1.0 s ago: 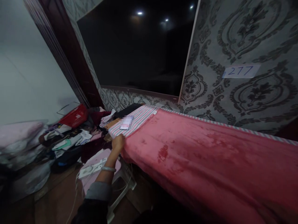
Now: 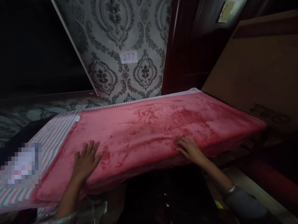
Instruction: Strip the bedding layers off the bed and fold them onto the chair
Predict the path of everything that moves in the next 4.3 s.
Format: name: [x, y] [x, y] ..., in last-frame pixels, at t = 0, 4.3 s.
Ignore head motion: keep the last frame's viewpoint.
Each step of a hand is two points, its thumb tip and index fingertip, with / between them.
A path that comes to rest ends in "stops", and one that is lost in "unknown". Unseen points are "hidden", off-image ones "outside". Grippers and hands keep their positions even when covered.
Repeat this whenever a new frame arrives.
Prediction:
left hand: [99, 153]/[98, 143] [130, 117]/[128, 112]
right hand: [176, 147]/[175, 147] [166, 114]/[163, 110]

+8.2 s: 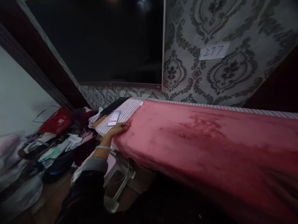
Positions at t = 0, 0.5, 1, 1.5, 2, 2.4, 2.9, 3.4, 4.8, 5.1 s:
pink fleece blanket: [214, 146] [216, 152] [229, 157] [266, 165] [261, 161] [273, 165] outside [235, 138] [225, 139] [229, 140]
left hand: [130, 129]/[130, 127] [127, 121]/[128, 119] [124, 112]/[125, 110] [124, 84]/[118, 87] [126, 66]/[118, 73] [127, 81]/[123, 83] [120, 67]/[120, 67] [135, 77]/[133, 77] [138, 124]/[135, 125] [136, 124]/[133, 126]

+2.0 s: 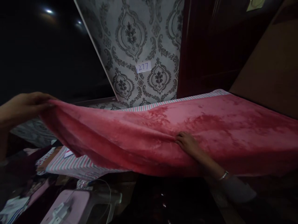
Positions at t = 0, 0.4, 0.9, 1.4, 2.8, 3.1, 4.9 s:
pink fleece blanket: [177, 134] [178, 134] [178, 106] [167, 125] [167, 126] stops
left hand: [58, 97]/[56, 103] [68, 108]/[66, 110] [53, 98]/[54, 98] [82, 100]/[81, 101] [103, 143]/[100, 145] [100, 145]/[98, 148] unknown
right hand: [175, 140]/[174, 141] [201, 118]/[197, 118] unknown

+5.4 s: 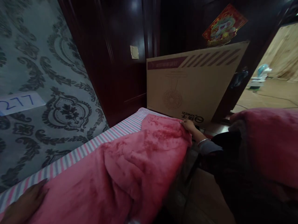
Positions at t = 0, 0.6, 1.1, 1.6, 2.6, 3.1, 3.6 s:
pink fleece blanket: [119, 174] [101, 195] outside outside [95, 208] [104, 189] [111, 177]

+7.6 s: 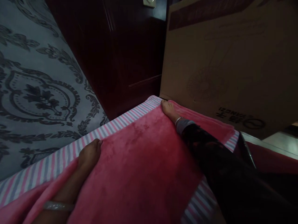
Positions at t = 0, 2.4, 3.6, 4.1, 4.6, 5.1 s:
pink fleece blanket: [123, 180] [118, 206] [103, 218] [104, 216] outside outside
right hand: [164, 104]/[161, 104] [119, 159]/[121, 147] outside outside outside outside

